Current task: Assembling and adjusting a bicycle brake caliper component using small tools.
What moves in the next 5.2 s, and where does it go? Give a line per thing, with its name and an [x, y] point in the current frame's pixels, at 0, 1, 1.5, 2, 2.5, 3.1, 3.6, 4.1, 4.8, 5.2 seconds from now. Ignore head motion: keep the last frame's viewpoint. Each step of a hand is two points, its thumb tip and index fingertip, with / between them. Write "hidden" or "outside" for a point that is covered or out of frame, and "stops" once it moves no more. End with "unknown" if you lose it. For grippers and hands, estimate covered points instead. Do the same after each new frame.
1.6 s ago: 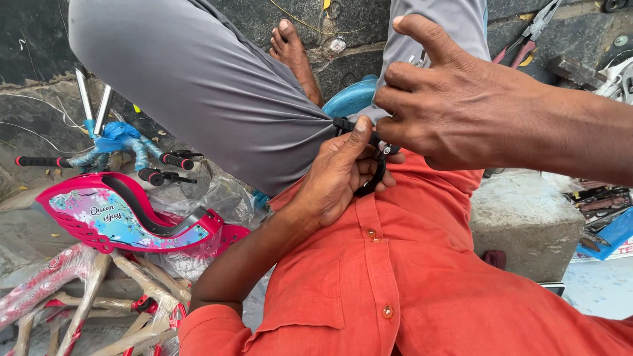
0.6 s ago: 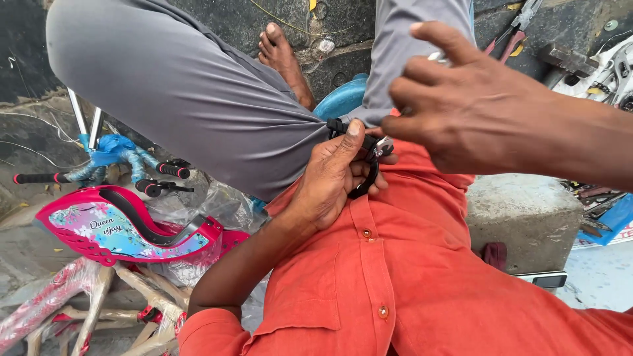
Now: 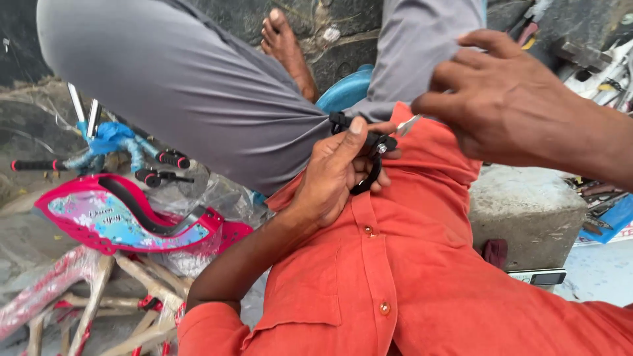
black bicycle brake caliper: [371, 153] [367, 155] [382, 155] [91, 195] [190, 152] [367, 74] [339, 94] [342, 113] [390, 121] [404, 126]
small silver wrench: [420, 114] [391, 130] [426, 154] hidden hidden hidden [500, 84] [417, 175] [462, 73] [464, 80]
left hand: [353, 124]/[389, 131] [353, 125]/[387, 134] [370, 139]/[391, 131] [39, 205]/[69, 177] [136, 120]/[125, 111] [371, 157]/[373, 21] [346, 130]/[366, 73] [347, 168]/[365, 102] [393, 159]/[390, 95] [404, 164]/[399, 97]
right hand: [445, 124]/[411, 112] [406, 137]/[399, 122] [422, 156]/[438, 148] outside outside [502, 53]/[474, 70] [466, 73]/[438, 63] [401, 128]/[395, 96] [438, 73]/[441, 60] [453, 83]/[454, 75]

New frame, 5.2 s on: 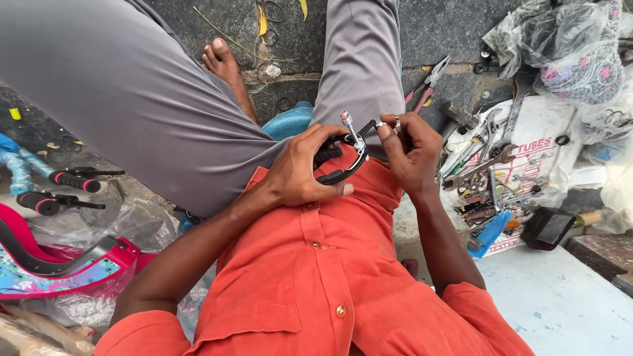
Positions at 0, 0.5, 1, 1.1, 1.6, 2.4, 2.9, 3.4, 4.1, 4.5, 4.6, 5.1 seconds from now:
small silver wrench: [394, 124] [400, 119] [406, 119] [421, 120] [397, 123] [407, 125] [400, 121] [397, 131] [409, 127] [401, 123] [425, 101] [400, 136]
left hand: [349, 188]/[345, 130] [351, 190]/[347, 130] [351, 192]/[350, 131] [352, 189]/[349, 130] [351, 191]/[350, 133] [351, 192]/[350, 133] [352, 196]/[351, 137] [352, 194]/[351, 136] [352, 192]/[349, 133] [351, 196]/[351, 134] [351, 191]/[353, 130] [361, 196]/[362, 154]
right hand: [386, 125]/[387, 118] [390, 114]/[397, 135] [394, 108]/[398, 124] [395, 112]/[398, 118] [386, 116]/[391, 121] [399, 117]/[400, 138] [391, 111]/[397, 129] [385, 116]/[394, 134] [394, 118]/[394, 133] [394, 118]/[400, 130] [420, 103]/[426, 108] [408, 133]/[388, 135]

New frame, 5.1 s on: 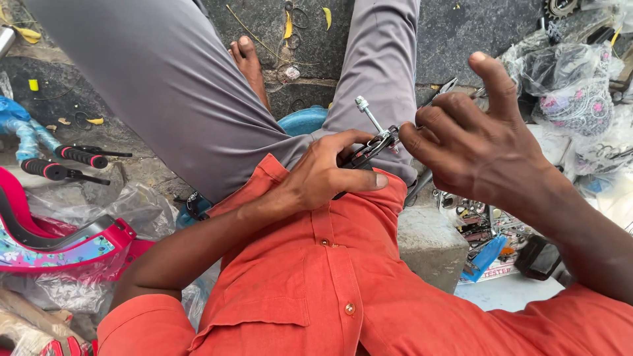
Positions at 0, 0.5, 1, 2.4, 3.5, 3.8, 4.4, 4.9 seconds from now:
black bicycle brake caliper: [368, 152] [370, 156] [365, 151] [373, 124] [371, 129] [374, 137] [363, 151] [383, 118]
small silver wrench: [420, 129] [421, 137] [414, 138] [406, 161] [402, 135] [397, 144] [379, 142] [432, 89]
left hand: [379, 182]/[379, 146] [375, 193]/[383, 146] [376, 187]/[375, 138] [378, 168]/[372, 98] [377, 174]/[377, 104] [376, 185]/[379, 105] [375, 206]/[382, 96] [364, 122]/[378, 83]
right hand: [428, 126]/[409, 126] [421, 138]/[413, 132] [419, 134]/[405, 127] [389, 152]/[417, 122] [388, 135]/[392, 124] [391, 149]/[381, 152] [398, 116]/[368, 128] [408, 110]/[390, 101]

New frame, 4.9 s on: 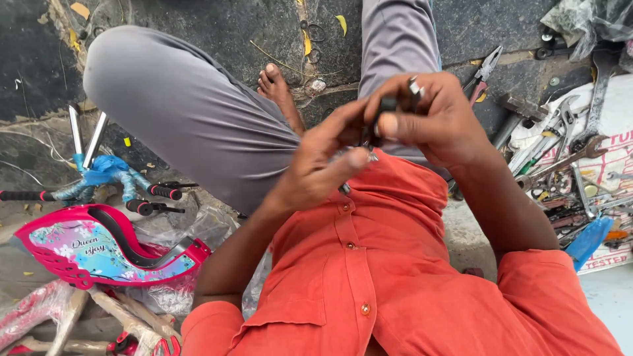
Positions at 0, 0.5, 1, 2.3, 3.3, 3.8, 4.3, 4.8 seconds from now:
black bicycle brake caliper: [371, 131] [343, 133] [355, 142] [335, 183] [340, 177] [346, 176] [351, 181] [337, 179]
small silver wrench: [414, 92] [371, 139] [381, 157] [354, 176] [370, 151] [362, 224] [379, 185] [369, 184]
left hand: [353, 138]/[361, 97] [332, 115]/[355, 99] [367, 171]/[356, 111] [353, 196]/[357, 148] [351, 192]/[347, 140] [357, 193]/[355, 146] [359, 178]/[349, 136] [335, 152]/[350, 152]
right hand: [391, 120]/[377, 111] [374, 142]/[364, 156] [378, 163]/[366, 156] [359, 183]/[345, 159] [382, 165]/[371, 150] [385, 186]/[363, 171] [377, 179]/[368, 162] [375, 183]/[362, 185]

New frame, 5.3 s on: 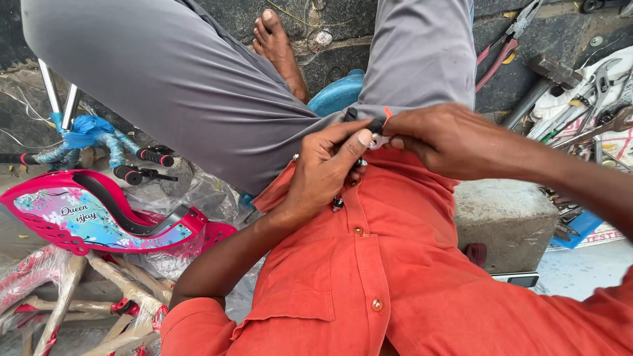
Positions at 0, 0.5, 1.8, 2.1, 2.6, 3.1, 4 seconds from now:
small silver wrench: [389, 139] [388, 95] [389, 121] [382, 168] [403, 238] [406, 116] [366, 135]
left hand: [364, 135]/[374, 123] [349, 121]/[369, 124] [336, 106]/[367, 118] [329, 105]/[365, 120] [328, 103]/[370, 118] [331, 103]/[374, 112] [325, 102]/[367, 113]
right hand: [399, 150]/[388, 142] [415, 110]/[407, 95] [380, 140]/[385, 118] [400, 174]/[391, 160] [394, 179]/[385, 168] [417, 129]/[406, 118] [369, 136]/[369, 125]

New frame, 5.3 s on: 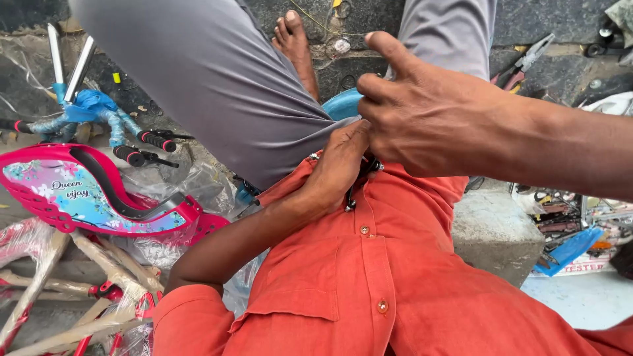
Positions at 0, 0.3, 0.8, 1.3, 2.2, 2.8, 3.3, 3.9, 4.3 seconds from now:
black bicycle brake caliper: [366, 168] [372, 164] [376, 158] [374, 158] [339, 138] [339, 157] [355, 157] [368, 162] [352, 135]
small silver wrench: hidden [405, 135] [412, 155] [412, 137] [444, 127] [379, 136] [387, 161] [387, 158] [376, 135]
left hand: [370, 117]/[378, 144] [370, 117]/[398, 136] [378, 118]/[404, 139] [373, 112]/[402, 134] [316, 95]/[355, 122] [280, 159]/[292, 118] [347, 118]/[374, 147] [358, 126]/[376, 153] [339, 93]/[370, 120]
right hand: [396, 142]/[410, 127] [436, 130]/[418, 119] [419, 163]/[413, 160] [429, 140]/[424, 128] [427, 149]/[433, 129] [357, 151]/[363, 146] [398, 165]/[389, 161] [394, 167]/[390, 163] [383, 144]/[396, 124]

